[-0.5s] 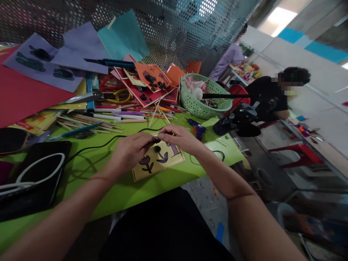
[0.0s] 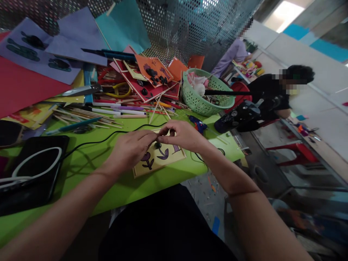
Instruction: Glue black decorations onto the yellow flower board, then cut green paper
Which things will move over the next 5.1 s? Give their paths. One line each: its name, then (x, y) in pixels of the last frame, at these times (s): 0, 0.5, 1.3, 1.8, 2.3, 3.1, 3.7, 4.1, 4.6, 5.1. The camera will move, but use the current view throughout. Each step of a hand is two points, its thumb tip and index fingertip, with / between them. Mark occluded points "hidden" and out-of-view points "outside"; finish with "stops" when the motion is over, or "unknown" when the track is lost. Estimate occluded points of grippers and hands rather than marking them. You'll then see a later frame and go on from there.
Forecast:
small black decoration: (162, 134) (173, 130) (173, 137) (172, 138) stops
left hand: (148, 146)/(157, 140) (150, 137)/(159, 123) (149, 138)/(159, 127) (149, 136)/(161, 128) (148, 136)/(161, 128) (148, 135)/(158, 126) (145, 130)/(152, 123) (142, 127)/(148, 120) (140, 132)/(134, 132) (136, 132)/(133, 133)
right hand: (156, 138)/(159, 138) (169, 130)/(174, 131) (170, 138)/(176, 136) (169, 138)/(175, 137) (170, 138)/(176, 138) (173, 143)/(169, 138) (177, 142)/(173, 135) (175, 144)/(170, 139) (193, 161)/(187, 157) (188, 162)/(183, 158)

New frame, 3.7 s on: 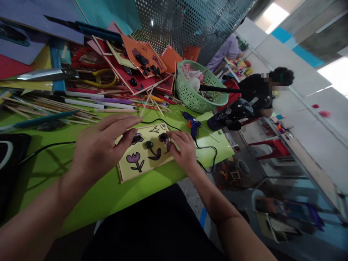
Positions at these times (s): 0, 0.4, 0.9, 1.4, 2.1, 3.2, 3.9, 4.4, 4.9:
small black decoration: (50, 126) (50, 126) (50, 126) (50, 126) (50, 126) (50, 126) hidden hidden (106, 110)
left hand: (132, 129)/(141, 120) (129, 126)/(137, 117) (127, 130)/(120, 130) (123, 130)/(119, 131) (113, 126)/(113, 127) (116, 133)/(115, 135) (52, 128)/(61, 124) (53, 129)/(62, 123) (111, 110)/(112, 103)
right hand: (170, 141)/(165, 134) (167, 143)/(162, 138) (186, 161)/(181, 158) (181, 163)/(176, 158) (181, 164)/(177, 161) (179, 166)/(174, 160) (178, 167)/(174, 162) (179, 168)/(175, 163) (194, 148)/(191, 144)

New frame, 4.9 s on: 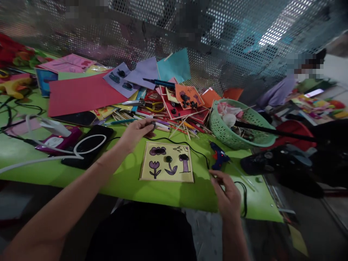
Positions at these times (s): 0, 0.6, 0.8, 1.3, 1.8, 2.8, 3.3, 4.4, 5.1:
small black decoration: (152, 125) (173, 130) (173, 131) (175, 136) (176, 139) stops
left hand: (155, 125)/(157, 121) (173, 131)/(175, 125) (172, 134)/(174, 129) (174, 137)/(177, 133) (176, 139)/(177, 138) (178, 145)/(182, 140) stops
right hand: (212, 178)/(210, 173) (178, 135)/(177, 127) (174, 137)/(175, 129) (177, 140)/(177, 133) (176, 143)/(177, 138) (180, 140)/(186, 149) (182, 138)/(187, 148) (180, 142)/(185, 149) (179, 142)/(184, 149)

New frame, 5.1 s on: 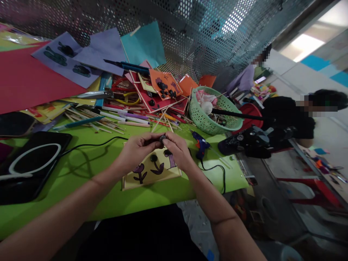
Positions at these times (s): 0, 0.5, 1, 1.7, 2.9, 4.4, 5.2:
small black decoration: (162, 138) (160, 134) (163, 138) (158, 138) (161, 140) (139, 168) (139, 168)
left hand: (163, 143)/(165, 136) (160, 139)/(161, 128) (161, 138)/(158, 140) (159, 139)/(157, 140) (157, 139)/(159, 137) (138, 120)/(141, 119) (144, 119)/(136, 128)
right hand: (163, 140)/(169, 148) (163, 138)/(164, 137) (159, 143)/(160, 138) (161, 140)/(158, 137) (161, 141)/(161, 140) (147, 162)/(145, 156) (175, 193)/(173, 196)

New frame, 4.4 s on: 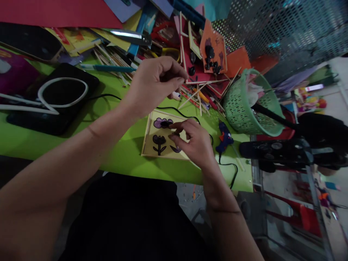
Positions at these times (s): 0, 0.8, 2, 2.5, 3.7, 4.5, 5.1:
small black decoration: (159, 139) (159, 139) (159, 139) (162, 138) (155, 140) (157, 127) (189, 103)
left hand: (182, 81)/(186, 81) (198, 80)/(177, 91) (174, 140)/(172, 130) (157, 131)/(159, 127) (149, 138)/(152, 135) (162, 130)/(165, 127) (201, 102)/(194, 104)
right hand: (170, 135)/(170, 128) (189, 173)/(186, 175) (182, 156)/(180, 149) (174, 143)/(171, 139) (166, 141)/(162, 138) (243, 146)/(240, 144) (227, 144)/(230, 147)

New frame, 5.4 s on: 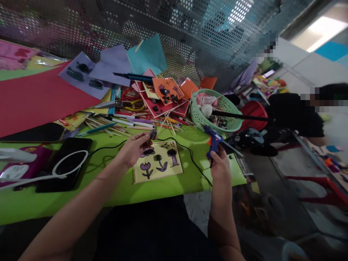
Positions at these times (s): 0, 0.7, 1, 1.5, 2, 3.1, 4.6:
blue hot glue gun: (215, 141) (210, 137) (191, 138) (183, 140) (183, 139) (184, 137) (185, 137)
right hand: (212, 151)/(214, 146) (207, 147)/(194, 143) (186, 147)/(182, 146) (177, 148)/(177, 148) (176, 148)/(178, 150) (178, 146)/(180, 149) (179, 146)/(182, 150)

